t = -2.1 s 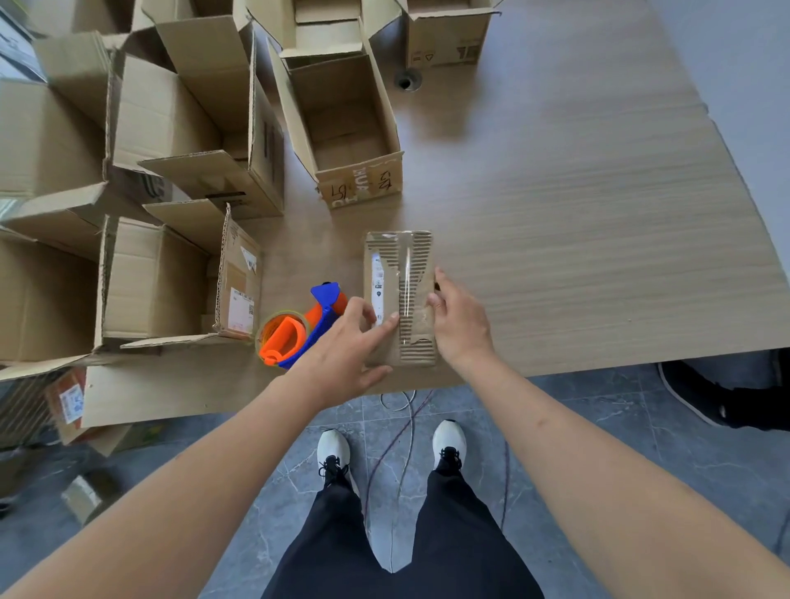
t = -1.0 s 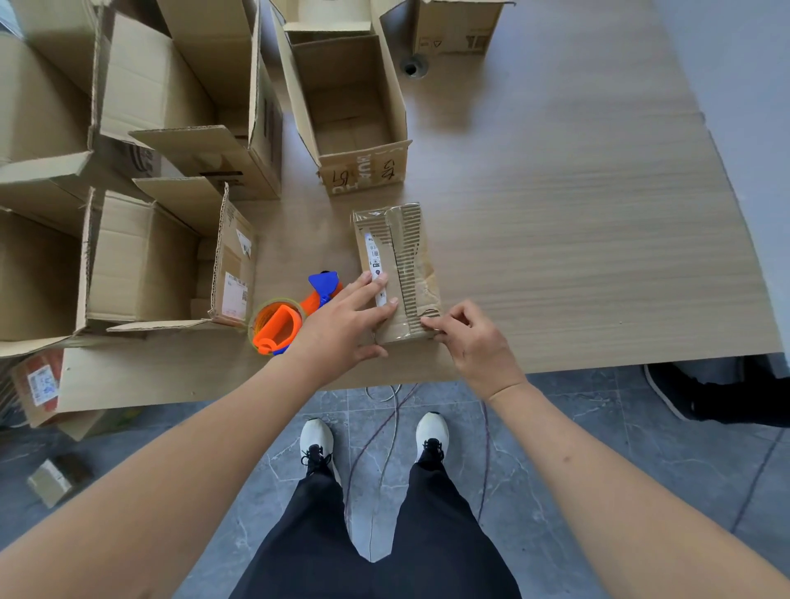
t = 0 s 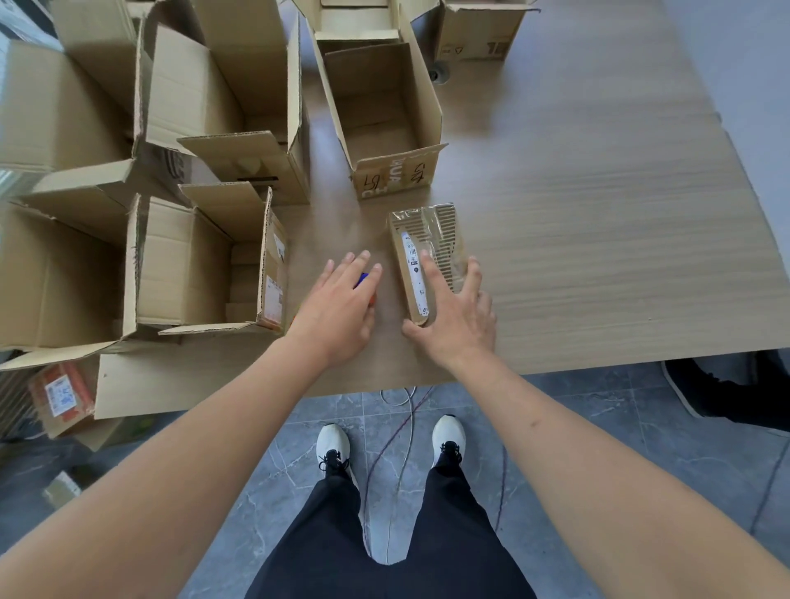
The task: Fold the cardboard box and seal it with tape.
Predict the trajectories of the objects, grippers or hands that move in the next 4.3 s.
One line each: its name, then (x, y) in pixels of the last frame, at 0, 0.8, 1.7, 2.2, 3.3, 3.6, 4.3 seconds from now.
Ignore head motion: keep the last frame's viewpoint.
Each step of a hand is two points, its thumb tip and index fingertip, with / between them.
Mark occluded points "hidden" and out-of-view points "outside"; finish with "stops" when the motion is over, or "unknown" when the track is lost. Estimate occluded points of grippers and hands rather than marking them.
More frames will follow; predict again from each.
small taped cardboard box with white label: (427, 262) (493, 207) outside (789, 92) (688, 14) (658, 26) (668, 3)
left hand: (371, 305)/(374, 260) (360, 226)/(383, 151) outside/(772, 145) (711, 85)/(698, 47) outside (651, 11)/outside (636, 4)/outside
right hand: (402, 324)/(426, 251) (414, 283)/(517, 179) outside outside (694, 24)/outside (653, 45)/(674, 10) (660, 15)/outside

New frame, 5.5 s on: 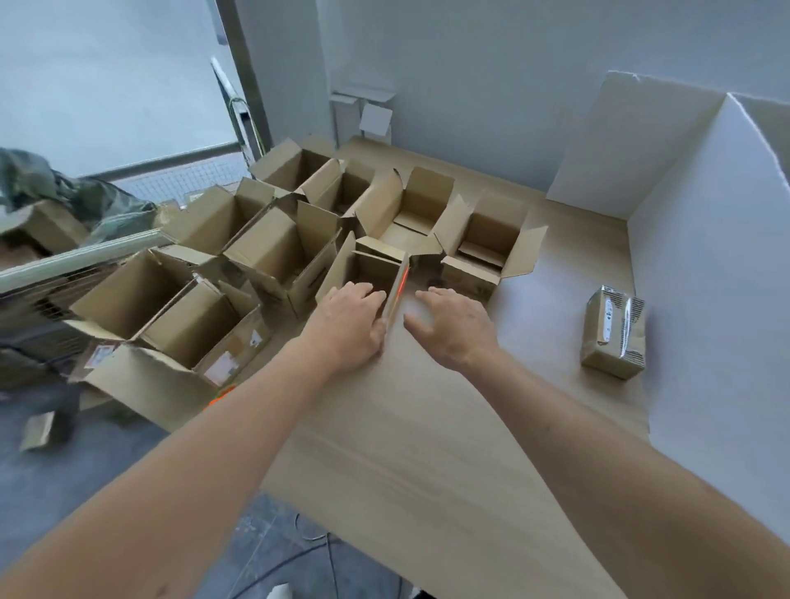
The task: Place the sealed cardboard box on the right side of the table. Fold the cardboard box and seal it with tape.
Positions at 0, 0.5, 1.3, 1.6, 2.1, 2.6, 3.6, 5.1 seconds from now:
small brown cardboard box: (207, 333) (207, 333) (204, 331) (206, 329) (220, 328) (294, 398) (307, 422) (276, 420)
blue and orange tape dispenser: (222, 396) (222, 396) (222, 396) (222, 396) (222, 396) (222, 396) (222, 396) (247, 391)
left hand: (382, 316)/(382, 290) (154, 373)/(165, 351) (163, 364)/(184, 354) (162, 359)/(183, 360) (158, 346)/(182, 339) (228, 383)/(255, 353) (282, 435)/(292, 398) (222, 402)/(259, 350)
right hand: (407, 310)/(420, 293) (186, 366)/(218, 345) (221, 308)/(235, 299) (238, 306)/(237, 294) (257, 338)/(262, 313) (335, 435)/(351, 410) (317, 454)/(350, 412) (305, 439)/(307, 409)

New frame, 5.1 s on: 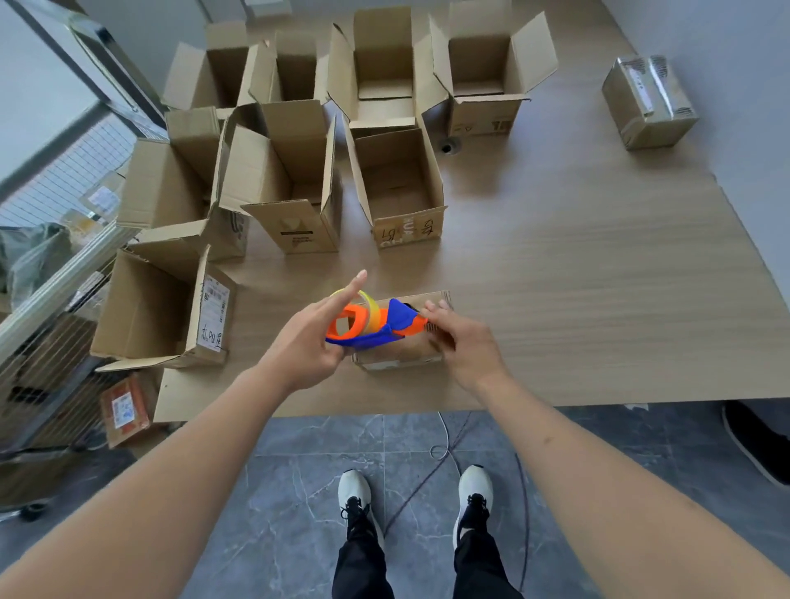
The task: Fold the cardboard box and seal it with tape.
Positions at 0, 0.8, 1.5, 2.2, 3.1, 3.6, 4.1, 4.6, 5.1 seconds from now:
small brown cardboard box: (405, 340) (423, 335) (423, 335) (423, 335) (397, 331) (404, 331) (428, 329) stops
blue and orange tape dispenser: (374, 321) (388, 325) (381, 325) (382, 327) (330, 339) (319, 345) (321, 366) (340, 366) (330, 371)
left hand: (346, 350)/(361, 273) (394, 352)/(401, 291) (379, 340)/(391, 290) (379, 346)/(394, 298) (336, 325)/(364, 302) (322, 331)/(347, 312) (320, 356)/(344, 335) (348, 339)/(359, 331) (336, 343)/(345, 340)
right hand: (441, 342)/(424, 315) (429, 310)/(423, 308) (480, 315)/(479, 316) (457, 319)/(456, 310) (442, 310)/(429, 297) (439, 316)/(442, 287) (411, 319)/(418, 286) (384, 331)/(414, 286) (384, 342)/(409, 297)

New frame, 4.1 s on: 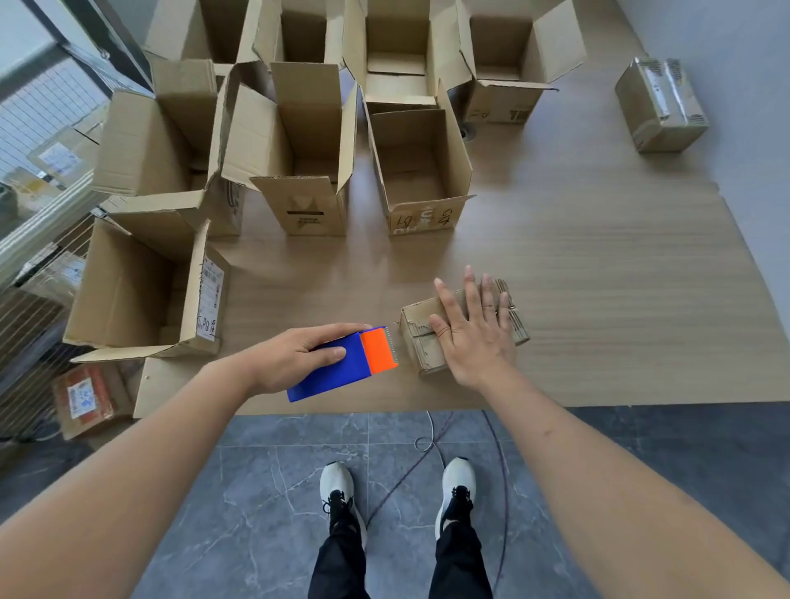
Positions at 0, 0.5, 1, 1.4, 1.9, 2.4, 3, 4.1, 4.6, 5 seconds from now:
small brown cardboard box: (463, 326) (462, 328) (464, 322) (418, 326) (373, 319) (374, 326) (374, 326) (379, 306) stops
blue and orange tape dispenser: (343, 362) (359, 362) (346, 366) (326, 348) (288, 363) (304, 386) (292, 390) (315, 373) (293, 380) (308, 372)
left hand: (342, 351)/(370, 329) (370, 333)/(378, 324) (355, 336)/(362, 333) (327, 348)/(340, 292) (277, 381)/(303, 326) (293, 393)/(328, 337) (287, 380)/(323, 342) (310, 360)/(341, 331) (286, 367)/(311, 333) (312, 350)/(329, 335)
right hand: (437, 314)/(444, 279) (410, 326)/(441, 279) (408, 337)/(435, 291) (398, 382)/(384, 313) (368, 345)/(341, 301) (350, 352)/(346, 347) (438, 352)/(434, 355) (378, 357)/(374, 315) (381, 355)/(371, 315) (368, 355)/(367, 310)

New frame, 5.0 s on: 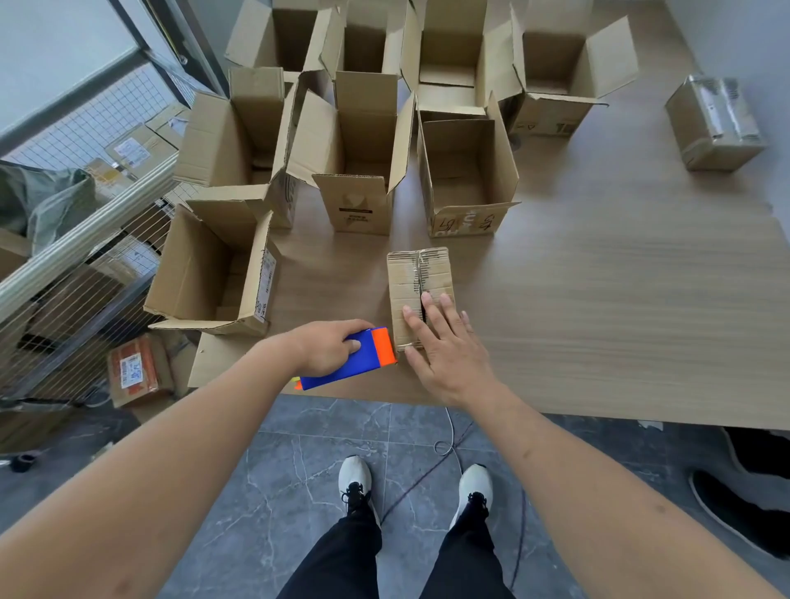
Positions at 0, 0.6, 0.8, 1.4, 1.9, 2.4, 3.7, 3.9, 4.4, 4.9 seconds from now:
small brown cardboard box: (421, 298) (422, 298) (420, 298) (437, 301) (430, 284) (417, 286) (417, 289) (414, 286) stops
blue and orange tape dispenser: (349, 357) (337, 354) (333, 344) (319, 304) (329, 321) (342, 341) (346, 328) (349, 325) (340, 331) (331, 330)
left hand: (355, 337)/(370, 325) (344, 335)/(355, 320) (338, 330)/(350, 306) (323, 299)/(332, 260) (328, 325)/(347, 275) (332, 353)/(366, 305) (347, 320)/(375, 298) (353, 316)/(380, 297) (337, 327)/(363, 306) (332, 324)/(352, 302)
right hand: (408, 345)/(408, 304) (392, 343)/(407, 306) (390, 347)/(406, 311) (463, 342)/(434, 308) (399, 331)/(393, 287) (385, 322)/(378, 309) (451, 327)/(453, 305) (454, 318)/(469, 280) (413, 320)/(398, 296) (400, 331)/(396, 296)

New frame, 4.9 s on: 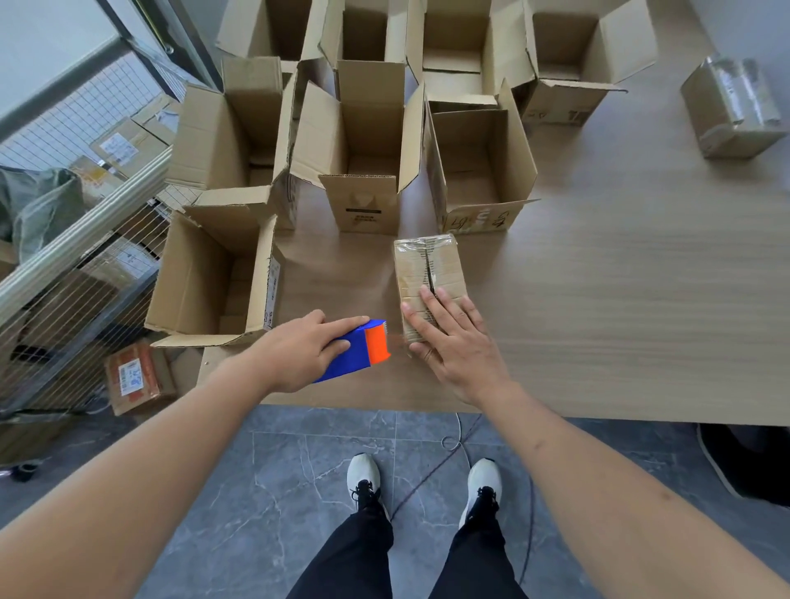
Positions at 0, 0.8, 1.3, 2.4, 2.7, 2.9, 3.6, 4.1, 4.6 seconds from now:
small brown cardboard box: (431, 287) (430, 288) (427, 291) (443, 287) (439, 285) (438, 285) (445, 298) (452, 301) (469, 314)
blue and orange tape dispenser: (351, 350) (368, 337) (377, 352) stops
left hand: (345, 335)/(366, 311) (377, 351)/(365, 304) (382, 332)/(387, 322) (462, 338)/(451, 290) (448, 350)/(442, 297) (439, 355)/(439, 301) (414, 367)/(437, 331) (441, 367)/(451, 338) (452, 359)/(479, 349)
right hand: (417, 340)/(411, 303) (410, 327)/(409, 305) (414, 369)/(416, 294) (479, 329)/(483, 325) (477, 333)/(474, 318) (460, 339)/(464, 313) (489, 333)/(472, 311) (476, 347)/(484, 310) (515, 345)/(514, 314)

